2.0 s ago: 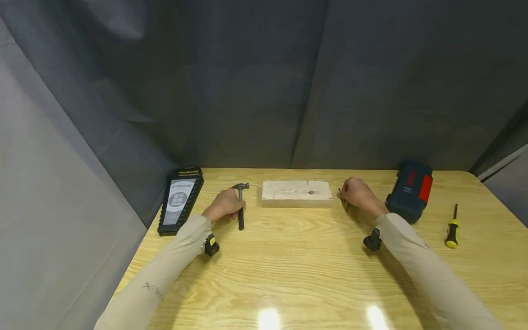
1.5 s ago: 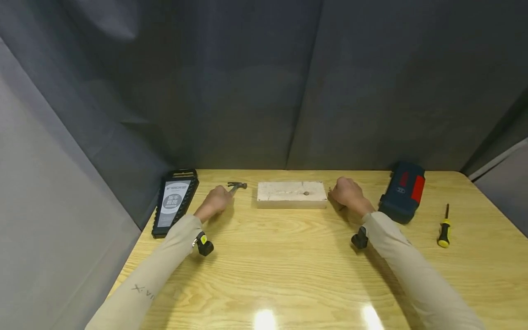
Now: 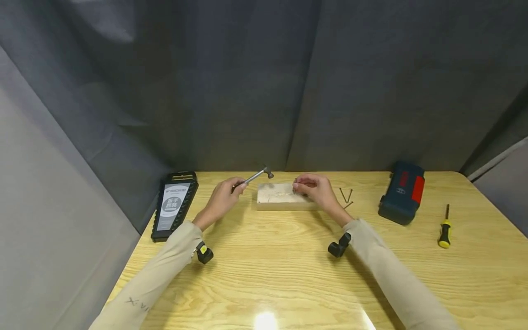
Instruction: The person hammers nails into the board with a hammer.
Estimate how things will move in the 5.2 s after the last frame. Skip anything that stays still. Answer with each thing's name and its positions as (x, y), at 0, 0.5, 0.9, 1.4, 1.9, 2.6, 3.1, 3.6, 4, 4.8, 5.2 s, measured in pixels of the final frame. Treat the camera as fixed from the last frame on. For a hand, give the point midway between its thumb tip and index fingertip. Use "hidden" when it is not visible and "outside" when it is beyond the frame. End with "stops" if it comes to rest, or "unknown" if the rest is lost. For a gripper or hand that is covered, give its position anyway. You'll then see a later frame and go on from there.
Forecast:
small claw hammer: (250, 180) (256, 176) (265, 177) (267, 176) (275, 177) (274, 178) (274, 177) (273, 167) (274, 178) stops
left hand: (255, 183) (263, 180) (270, 179) (273, 179) (281, 177) (280, 178) (281, 179) (280, 172) (282, 179) stops

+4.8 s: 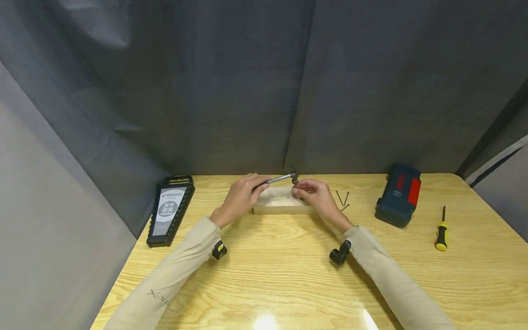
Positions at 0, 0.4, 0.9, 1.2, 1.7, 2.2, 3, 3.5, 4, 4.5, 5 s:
small claw hammer: (271, 182) (271, 183) (272, 183) (272, 182) (270, 168) (269, 170) (269, 183) (266, 168) (267, 181) (270, 184) (266, 169)
left hand: (277, 182) (276, 183) (279, 185) (278, 184) (275, 171) (276, 176) (276, 183) (272, 172) (274, 183) (277, 185) (274, 175)

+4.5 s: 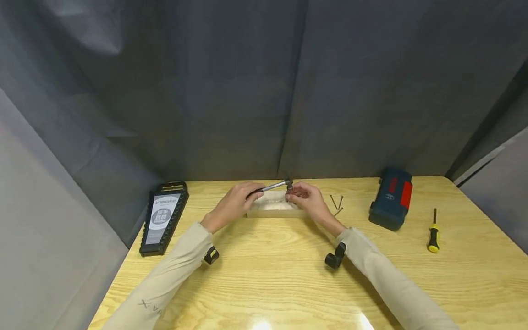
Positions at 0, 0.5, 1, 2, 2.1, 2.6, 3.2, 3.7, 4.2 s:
small claw hammer: (265, 189) (261, 174) (264, 188) (262, 190) (262, 187) (264, 187) (263, 179) (264, 186) (257, 188)
left hand: (272, 190) (269, 180) (271, 189) (269, 191) (268, 189) (271, 189) (269, 182) (271, 188) (263, 191)
right hand: (295, 193) (295, 194) (294, 194) (295, 192) (295, 193) (294, 195) (294, 194) (294, 194) (305, 185)

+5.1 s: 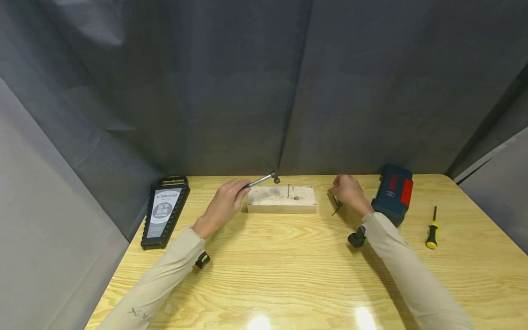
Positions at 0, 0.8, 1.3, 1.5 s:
dark metal nail: hidden (328, 194) (322, 179) (309, 173)
right hand: (337, 190) (338, 195) (325, 171) (314, 165)

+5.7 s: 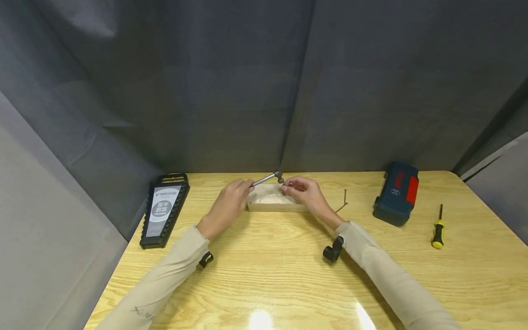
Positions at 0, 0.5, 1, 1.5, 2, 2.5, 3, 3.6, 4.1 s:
small claw hammer: (257, 182) (261, 181) (259, 167) (260, 183) (261, 182) (258, 167) (263, 183) (258, 174) (261, 183)
left hand: (263, 185) (266, 183) (263, 172) (265, 185) (266, 184) (263, 173) (268, 184) (263, 176) (265, 184)

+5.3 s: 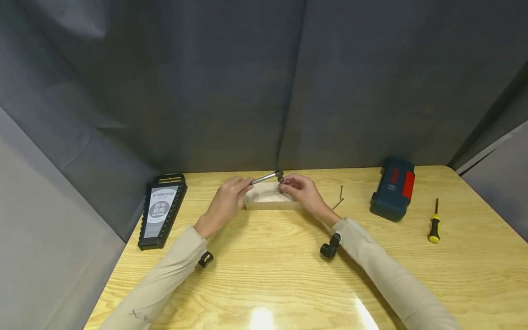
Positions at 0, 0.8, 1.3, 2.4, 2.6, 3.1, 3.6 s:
small claw hammer: (257, 181) (252, 160) (259, 181) (257, 180) (258, 182) (256, 182) (253, 179)
left hand: (262, 183) (258, 167) (264, 183) (263, 183) (263, 184) (263, 184) (258, 183)
right hand: (287, 185) (288, 185) (287, 185) (287, 186) (287, 186) (291, 183) (343, 175)

